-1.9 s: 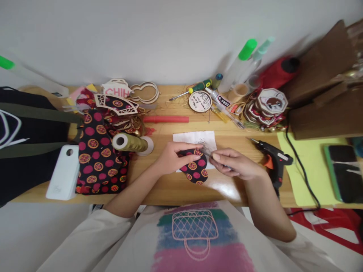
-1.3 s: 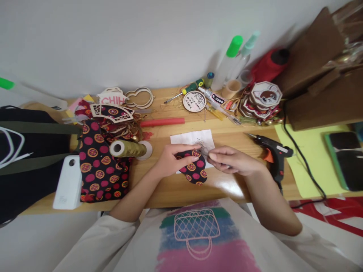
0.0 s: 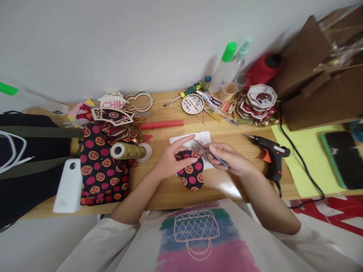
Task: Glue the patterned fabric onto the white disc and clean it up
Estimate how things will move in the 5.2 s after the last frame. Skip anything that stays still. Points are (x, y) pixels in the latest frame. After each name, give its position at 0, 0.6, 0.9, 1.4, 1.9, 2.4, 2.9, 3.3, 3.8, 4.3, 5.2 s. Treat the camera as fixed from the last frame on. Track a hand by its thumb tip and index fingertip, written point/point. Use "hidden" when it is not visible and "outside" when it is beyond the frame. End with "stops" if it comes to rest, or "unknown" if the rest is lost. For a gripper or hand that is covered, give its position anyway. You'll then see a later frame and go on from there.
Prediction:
gourd-shaped piece covered in patterned fabric: (191, 169) (191, 170) (190, 171) (187, 168) (189, 171) (187, 170) (185, 165) (187, 160) stops
blue-handled thread snips: (210, 153) (205, 148) (208, 143) (211, 142) (208, 147) (207, 147) (210, 143) (206, 146) (205, 149) stops
left hand: (197, 161)/(195, 136) (198, 162)/(196, 137) (198, 162)/(196, 139) (194, 158)/(191, 142) (196, 162)/(195, 143) (195, 160)/(193, 142) (190, 153)/(186, 145) (190, 151)/(186, 144) (192, 152)/(188, 144) (191, 152)/(189, 145) (192, 154)/(191, 145)
right hand: (207, 148)/(201, 156) (196, 155)/(199, 156) (199, 150)/(202, 153) (200, 148)/(203, 149) (200, 151)/(197, 156) (199, 152)/(201, 156) (202, 145)/(201, 146) (206, 144)/(201, 153) (206, 148)/(201, 159) (205, 147)/(202, 158) (204, 150)/(211, 159)

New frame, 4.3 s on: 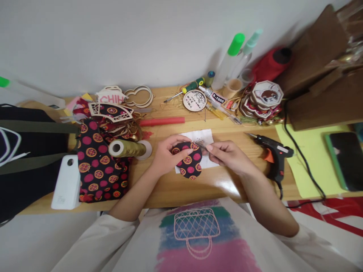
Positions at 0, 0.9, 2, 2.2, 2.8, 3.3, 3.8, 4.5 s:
gourd-shaped piece covered in patterned fabric: (188, 159) (188, 161) (188, 163) (189, 163) (187, 163) (173, 160) (182, 167) (182, 152)
blue-handled thread snips: (206, 148) (207, 149) (206, 150) (206, 150) (206, 150) (220, 145) (215, 147) (213, 135)
left hand: (193, 151)/(190, 143) (193, 153)/(192, 143) (194, 154)/(193, 142) (194, 154)/(193, 142) (193, 154)/(191, 141) (178, 142)/(176, 133) (191, 152)/(185, 137) (188, 142)/(183, 135)
right hand: (207, 146)/(203, 157) (206, 149)/(213, 158) (206, 150)/(209, 156) (206, 150)/(204, 148) (205, 150)/(206, 152) (213, 149)/(208, 158) (196, 156)/(196, 151) (208, 134)/(203, 133)

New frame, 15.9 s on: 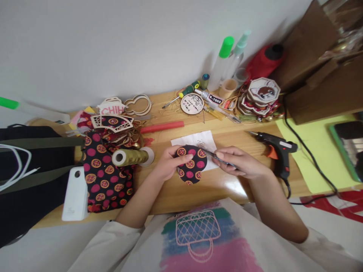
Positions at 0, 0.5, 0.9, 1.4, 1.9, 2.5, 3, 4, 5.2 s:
left hand: (195, 156)/(192, 154) (196, 157)/(193, 156) (196, 158)/(193, 157) (196, 159)/(193, 156) (196, 159)/(193, 157) (197, 159)/(194, 158) (197, 161)/(193, 159) (198, 162)/(195, 159) (198, 163)/(196, 162)

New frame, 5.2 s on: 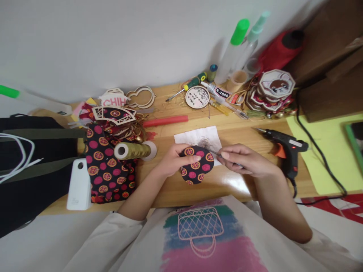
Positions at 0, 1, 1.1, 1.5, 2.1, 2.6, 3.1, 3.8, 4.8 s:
blue-handled thread snips: (222, 156) (220, 155) (219, 155) (220, 154) (217, 149) (223, 147) (221, 149) (226, 136) (224, 132)
left hand: (203, 159)/(199, 158) (201, 160)/(199, 159) (201, 160)/(198, 159) (201, 159)/(198, 158) (199, 161)/(200, 147) (200, 158)/(199, 143) (207, 160)/(205, 146) (204, 161)/(206, 145) (205, 158)/(205, 140)
right hand: (222, 154)/(225, 165) (222, 155)/(227, 166) (222, 154)/(227, 165) (221, 152)/(227, 164) (219, 151)/(222, 160) (220, 154)/(222, 154) (219, 157)/(224, 154) (221, 142)/(223, 152) (208, 143)/(212, 147)

